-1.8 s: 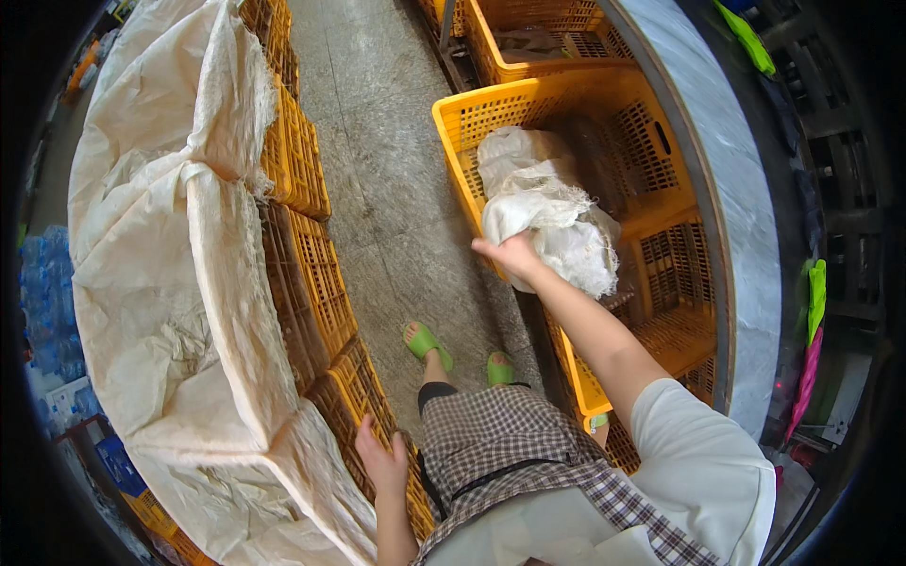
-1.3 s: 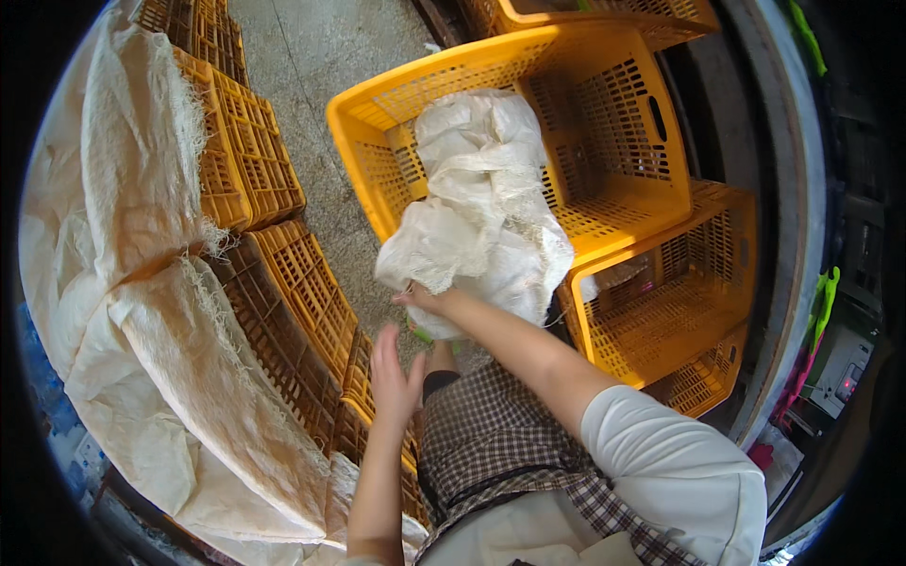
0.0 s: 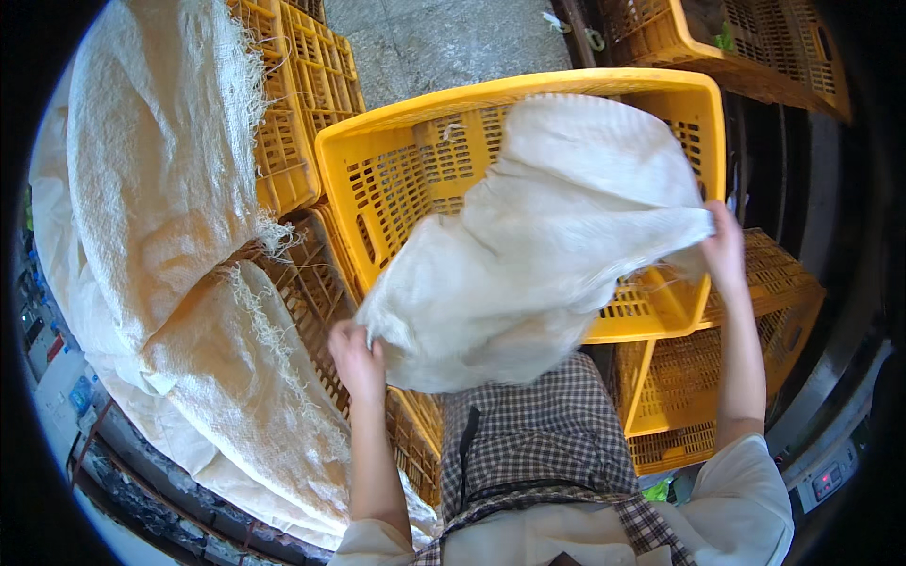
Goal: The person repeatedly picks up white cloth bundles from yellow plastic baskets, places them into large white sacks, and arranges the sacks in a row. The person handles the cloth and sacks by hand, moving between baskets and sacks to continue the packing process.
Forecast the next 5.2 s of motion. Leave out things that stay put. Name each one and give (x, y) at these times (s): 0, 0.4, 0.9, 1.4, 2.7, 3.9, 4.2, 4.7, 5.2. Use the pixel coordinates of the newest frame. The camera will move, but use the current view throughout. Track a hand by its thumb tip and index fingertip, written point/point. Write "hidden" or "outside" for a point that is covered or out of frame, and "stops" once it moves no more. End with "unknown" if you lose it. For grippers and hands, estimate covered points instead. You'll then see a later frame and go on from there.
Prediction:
yellow plastic crate: (517, 205) (517, 205) (517, 205) (517, 205) (539, 237) (560, 214) (548, 215) stops
white woven sack: (531, 248) (546, 232) (514, 143) (543, 159) (537, 231) (561, 209) (548, 209) (545, 205) (541, 215)
left hand: (376, 340)/(366, 332) (342, 210)/(365, 213) (358, 107)/(327, 103) (362, 155)/(369, 156) (422, 363)/(414, 344) (396, 326)/(381, 326) (397, 326)/(380, 324) (421, 313)/(383, 301) (464, 289)/(452, 276)
right hand: (695, 221)/(701, 209) (770, 183)/(760, 187) (688, 118)/(698, 80) (751, 142)/(748, 137) (680, 353)/(677, 340) (692, 317)/(697, 305) (688, 287)/(687, 276) (754, 252)/(761, 241) (662, 177)/(658, 158)

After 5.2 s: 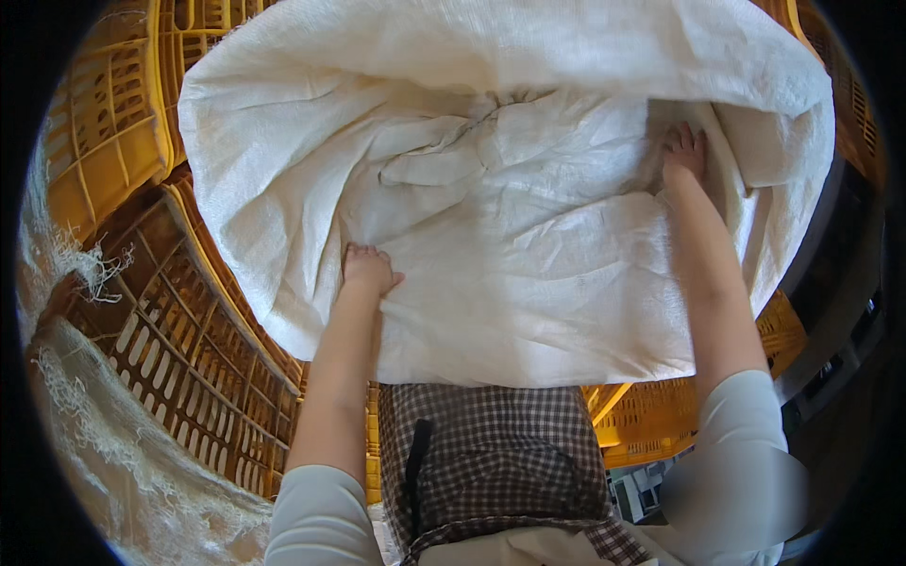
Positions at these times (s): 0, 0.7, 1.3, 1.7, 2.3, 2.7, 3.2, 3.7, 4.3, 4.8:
yellow plastic crate: (503, 191) (560, 190) (741, 234) (754, 228) (841, 222) stops
white woven sack: (503, 184) (561, 190) (758, 247) (772, 235) (855, 217) stops
yellow plastic crate: (842, 92) (842, 92) (842, 92) (842, 92) hidden hidden outside outside outside outside
white woven sack: (765, 15) (765, 15) (765, 15) (765, 15) (765, 15) (765, 15) (765, 15) outside outside outside
left hand: (398, 275)/(383, 255) (293, 250)/(291, 218) (658, 252)/(648, 244) (534, 254)/(520, 241) (363, 191)/(362, 199) (448, 100)/(447, 109) outside outside outside unknown
right hand: (664, 154)/(661, 130) (761, 211)/(774, 200) (655, 171)/(707, 141) (656, 189)/(687, 149) outside (788, 51)/(793, 56) outside outside outside unknown

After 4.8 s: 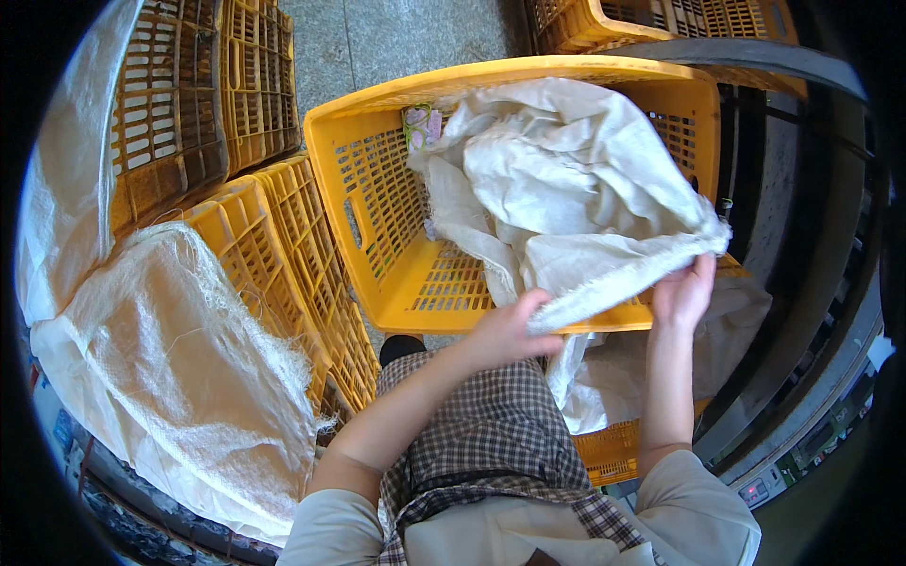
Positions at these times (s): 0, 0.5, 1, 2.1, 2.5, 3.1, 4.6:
white woven sack: (559, 191) (458, 196) (467, 180) (519, 233) (531, 232) (581, 260) (521, 107)
neon green shoe sole: (678, 207) (678, 207) (537, 192) (736, 123) (736, 123) hidden hidden
left hand: (555, 346)/(549, 307) (284, 305)/(297, 280) (294, 297)/(304, 273) (540, 419)/(549, 377) (434, 302)/(425, 290) (506, 142)/(525, 128) (312, 86)/(307, 84)
right hand: (703, 244)/(700, 223) (568, 198)/(578, 185) (550, 198)/(557, 192) (650, 221)/(641, 202) (634, 289)/(626, 271) (689, 430)/(698, 431) (709, 55)/(705, 62)

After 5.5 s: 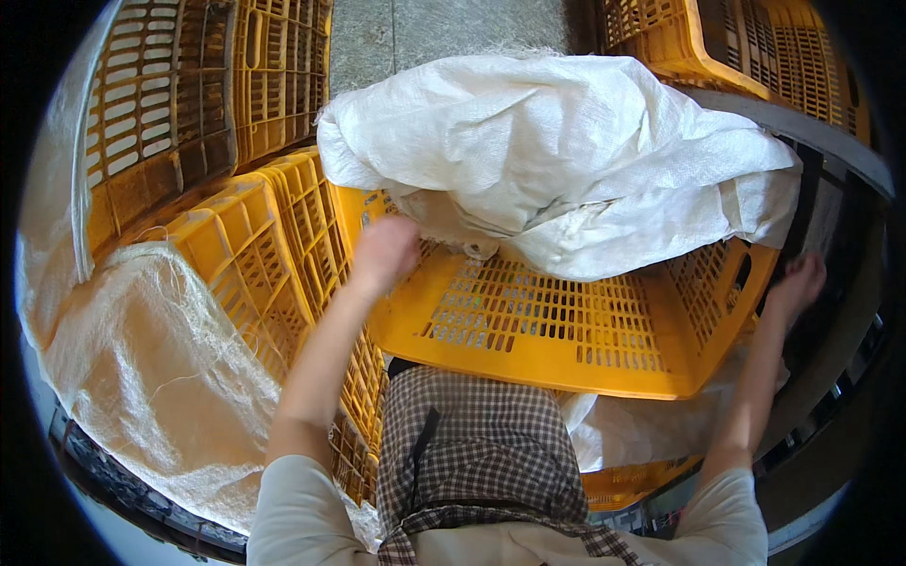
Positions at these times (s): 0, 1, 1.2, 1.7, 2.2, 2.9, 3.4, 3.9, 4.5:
yellow plastic crate: (552, 269) (552, 227) (550, 224) (555, 224) (552, 219) (530, 230) (562, 231) (698, 257) (713, 243)
white woven sack: (552, 163) (553, 220) (553, 218) (562, 228) (559, 223) (535, 224) (578, 233) (698, 256) (728, 241)
left hand: (405, 253)/(407, 235) (462, 355)/(455, 334) (442, 372)/(444, 349) (396, 355)/(401, 316) (391, 350)/(395, 317) (421, 169)/(421, 147) (378, 299)/(361, 284) (547, 309)/(555, 282) (619, 307)/(600, 281)
right hand: (809, 247)/(809, 244) (698, 378)/(708, 383) (699, 379)/(698, 374) (699, 367)/(703, 353) (722, 284)/(716, 279) (637, 236)/(641, 208) (727, 276)/(746, 277) (837, 315)/(844, 321) (606, 245)/(623, 223)

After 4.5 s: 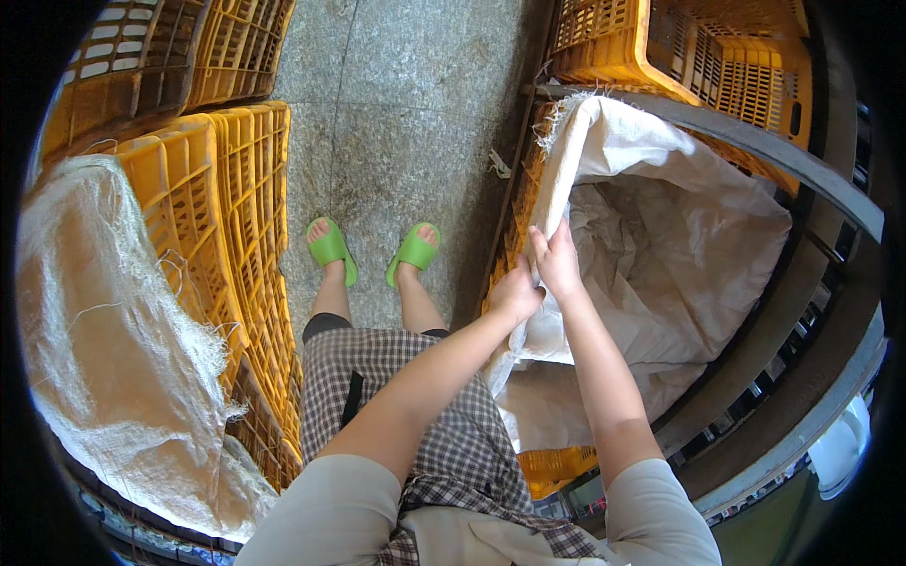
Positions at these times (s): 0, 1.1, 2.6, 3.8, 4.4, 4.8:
yellow plastic crate: (637, 233) (698, 192) hidden hidden hidden hidden
white woven sack: (651, 233) (693, 168) hidden hidden hidden hidden
left hand: (541, 291)/(523, 266) (290, 57)/(293, 58) unknown
right hand: (534, 228)/(550, 211) (539, 116)/(538, 97) unknown

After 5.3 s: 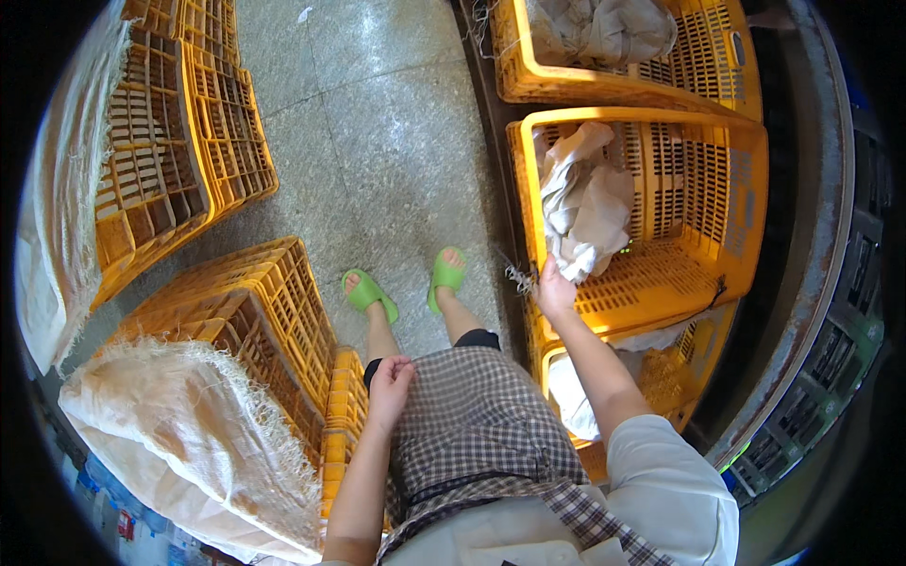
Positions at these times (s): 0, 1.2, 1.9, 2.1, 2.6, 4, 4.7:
yellow plastic crate: (637, 219) (508, 221) (468, 225) (434, 229) stops
white woven sack: (583, 201) (458, 204) (435, 218) (440, 228) (459, 269) (446, 198) (450, 226)
left hand: (409, 365)/(409, 361) (385, 250)/(382, 246) (334, 271)/(319, 264) (399, 300)/(354, 267) (352, 364)/(348, 351) (260, 202)/(276, 205) (369, 371)/(362, 361)
right hand: (539, 283)/(551, 252) (451, 279)/(446, 245) (475, 260)/(473, 253) (525, 265)/(516, 249) (641, 288)/(646, 276) (629, 165)/(620, 174) (625, 352)/(628, 355)

